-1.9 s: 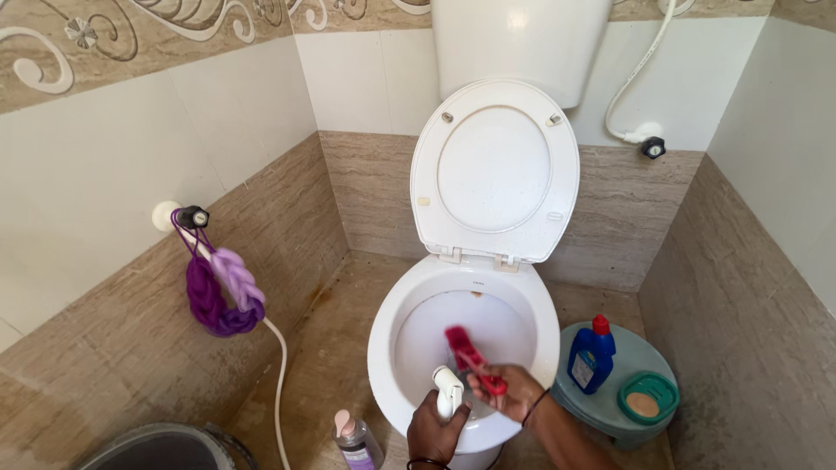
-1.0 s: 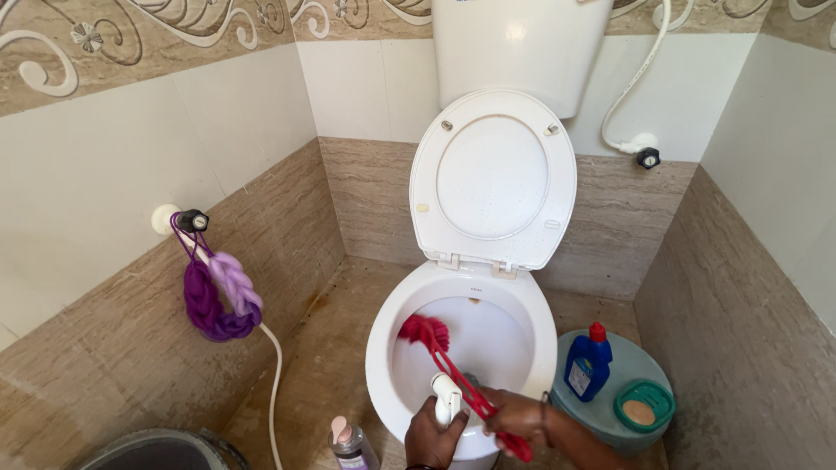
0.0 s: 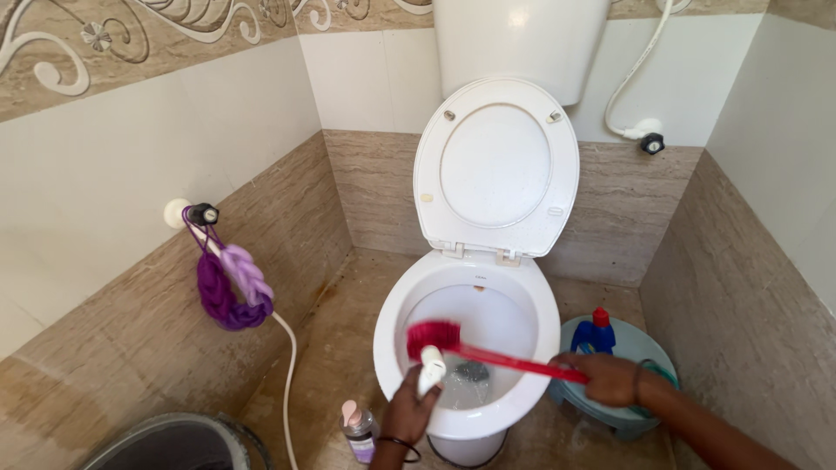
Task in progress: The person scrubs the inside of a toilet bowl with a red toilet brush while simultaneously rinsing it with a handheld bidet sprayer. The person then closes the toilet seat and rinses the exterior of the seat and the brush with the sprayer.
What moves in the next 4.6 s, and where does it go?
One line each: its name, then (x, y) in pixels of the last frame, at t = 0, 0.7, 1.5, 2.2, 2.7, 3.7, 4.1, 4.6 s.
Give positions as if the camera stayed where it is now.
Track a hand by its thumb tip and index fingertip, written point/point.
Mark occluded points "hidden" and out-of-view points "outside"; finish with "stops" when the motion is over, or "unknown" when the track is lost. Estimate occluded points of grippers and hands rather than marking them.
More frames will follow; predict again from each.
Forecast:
red toilet brush: (503, 360) (472, 325) (472, 318) (493, 358) (601, 331) (658, 273) (658, 256) (597, 275)
white handheld bidet sprayer: (430, 372) (363, 337) (349, 321) (337, 385) (412, 396) (481, 349) (482, 336) (458, 321)
left hand: (438, 386)/(421, 366) (364, 324)/(364, 336) (349, 304)/(348, 318) (348, 358)/(351, 371) (430, 371)/(426, 385) (487, 335)/(483, 345) (485, 324)/(483, 334) (458, 313)/(456, 318)
right hand: (585, 391)/(553, 357) (511, 359)/(513, 337) (515, 352)/(516, 331) (593, 355)/(560, 334) (697, 302)/(658, 291) (737, 276)/(717, 256) (730, 265)/(712, 245) (641, 277)/(632, 274)

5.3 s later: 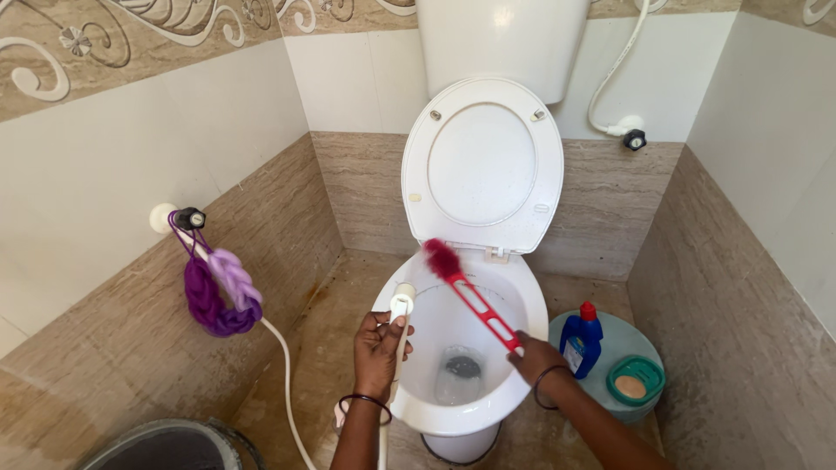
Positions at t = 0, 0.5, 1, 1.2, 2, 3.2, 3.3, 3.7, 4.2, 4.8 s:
red toilet brush: (481, 307) (455, 310) (474, 348) (474, 357) (476, 386) (554, 389) (558, 387) (592, 371) (621, 350) (613, 365)
white handheld bidet sprayer: (398, 322) (363, 334) (350, 380) (345, 386) (343, 399) (435, 441) (438, 441) (460, 427) (501, 403) (513, 396)
left hand: (402, 317)/(397, 320) (366, 320)/(364, 329) (354, 360)/(352, 374) (351, 361)/(353, 377) (363, 392)/(359, 387) (459, 443)/(455, 441) (463, 442)/(460, 441) (482, 427)/(480, 424) (516, 410)/(515, 410) (533, 402)/(530, 401)
right hand: (510, 353)/(515, 331) (494, 348)/(497, 326) (550, 365)/(531, 341) (554, 362)/(530, 335) (543, 350)/(526, 339) (601, 357)/(599, 355) (611, 351)/(608, 350) (652, 329)/(650, 331) (687, 316)/(679, 313) (669, 321)/(673, 326)

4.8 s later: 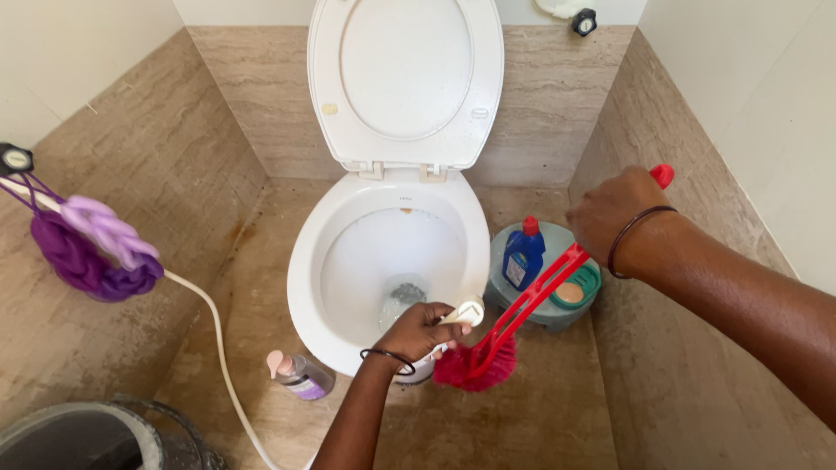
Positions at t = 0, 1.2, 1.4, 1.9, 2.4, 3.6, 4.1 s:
red toilet brush: (546, 283) (604, 181) (599, 165) (449, 167) (399, 243) (410, 282) (398, 235)
white handheld bidet sprayer: (448, 326) (463, 292) (462, 282) (339, 255) (274, 277) (259, 363) (290, 309)
left hand: (467, 330)/(465, 327) (482, 300)/(480, 295) (477, 295)/(475, 283) (351, 253)/(353, 246) (278, 272)/(287, 271) (266, 333)/(285, 346) (291, 294)/(304, 292)
right hand: (603, 232)/(607, 236) (655, 142)/(669, 152) (652, 123)/(666, 126) (529, 202)/(541, 198) (451, 271)/(467, 267) (480, 274)/(473, 253) (433, 283)/(445, 268)

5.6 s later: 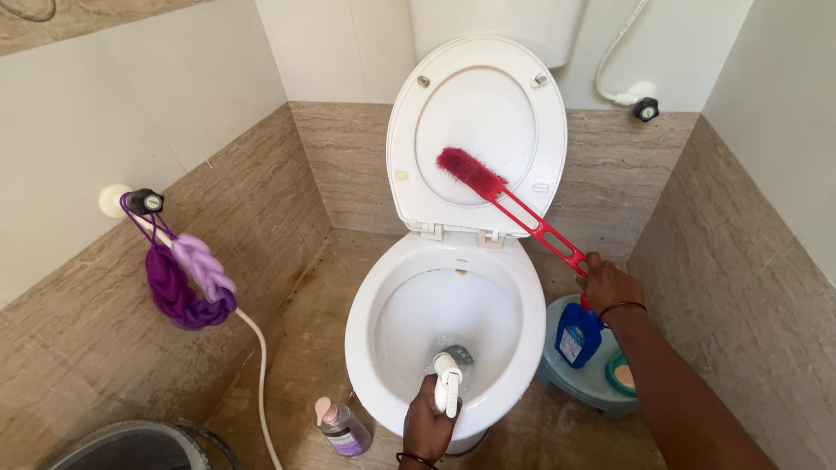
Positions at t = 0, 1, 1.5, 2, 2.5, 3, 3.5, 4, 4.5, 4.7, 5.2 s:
red toilet brush: (525, 218) (524, 210) (526, 216) (521, 232) (504, 365) (565, 416) (460, 305) (428, 303) (434, 294) (415, 305) (404, 316)
white handheld bidet sprayer: (447, 385) (435, 353) (460, 375) (433, 347) (394, 365) (381, 384) (406, 384) (420, 374) stops
white toilet seat: (475, 137) (475, 137) (475, 137) (465, 133) (438, 294) (445, 320) stops
left hand: (457, 399)/(446, 378) (457, 361)/(444, 342) (478, 385)/(471, 364) (458, 353)/(437, 329) (422, 367)/(400, 344) (401, 395)/(390, 404) (427, 386)/(407, 374) (433, 374)/(417, 363) (434, 389)/(421, 395) stops
right hand: (577, 275)/(594, 265) (569, 273)/(591, 267) (592, 278)/(601, 276) (578, 301)/(586, 294) (571, 404)/(563, 375) (710, 419)/(659, 390) (525, 368)/(523, 345) (460, 377)/(462, 340) (458, 376)/(461, 338) (458, 386)/(452, 347) (452, 389)/(445, 352)

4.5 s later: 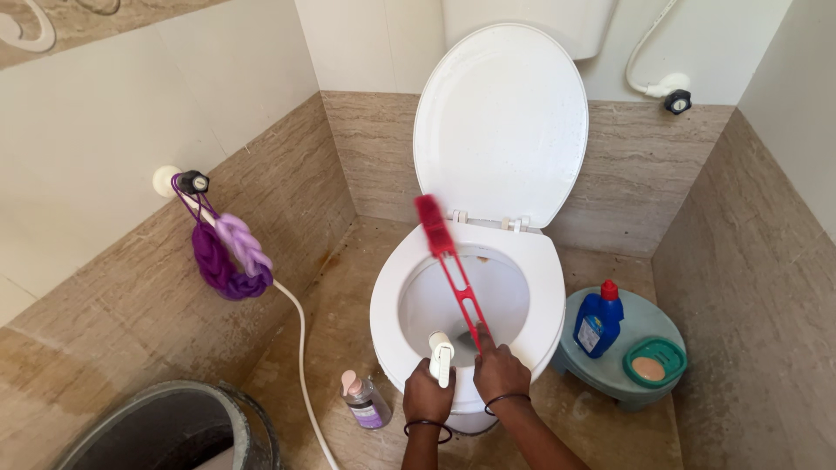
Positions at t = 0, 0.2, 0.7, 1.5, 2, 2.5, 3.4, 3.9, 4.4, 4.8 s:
red toilet brush: (458, 281) (439, 290) (428, 299) (460, 276) (449, 285) (460, 275) (439, 290) (473, 276) (476, 296) (467, 310)
right hand: (477, 360)/(483, 324) (477, 369)/(473, 332) (472, 371)/(466, 336) (474, 356)/(491, 321) (473, 361)/(485, 332) (472, 354)/(487, 313) (473, 363)/(482, 338) (505, 328)/(516, 309) (542, 330)/(540, 316) (532, 339)/(532, 326)

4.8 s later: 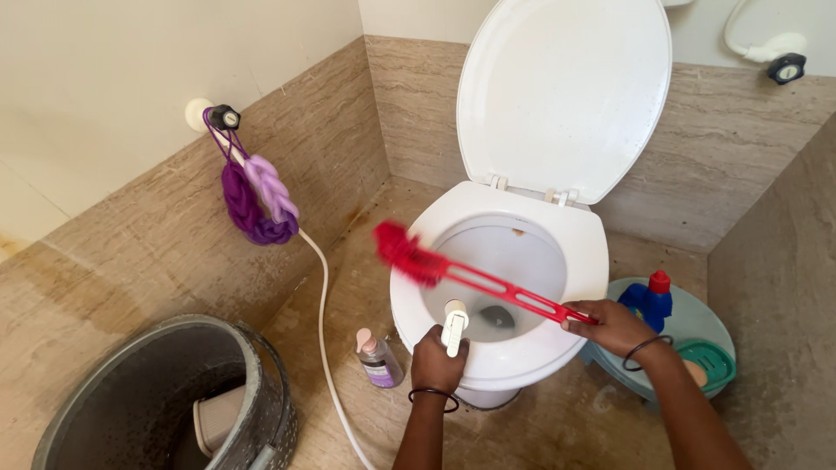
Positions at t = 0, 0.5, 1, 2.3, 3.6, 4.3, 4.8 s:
red toilet brush: (494, 286) (481, 269) (480, 284) (494, 261) (564, 281) (647, 304) (640, 318)
right hand: (561, 325)/(562, 312) (536, 323)/(544, 305) (493, 340)/(498, 332) (426, 261)/(428, 259) (552, 288)/(556, 283) (648, 324)/(674, 329) (660, 326)/(652, 308)

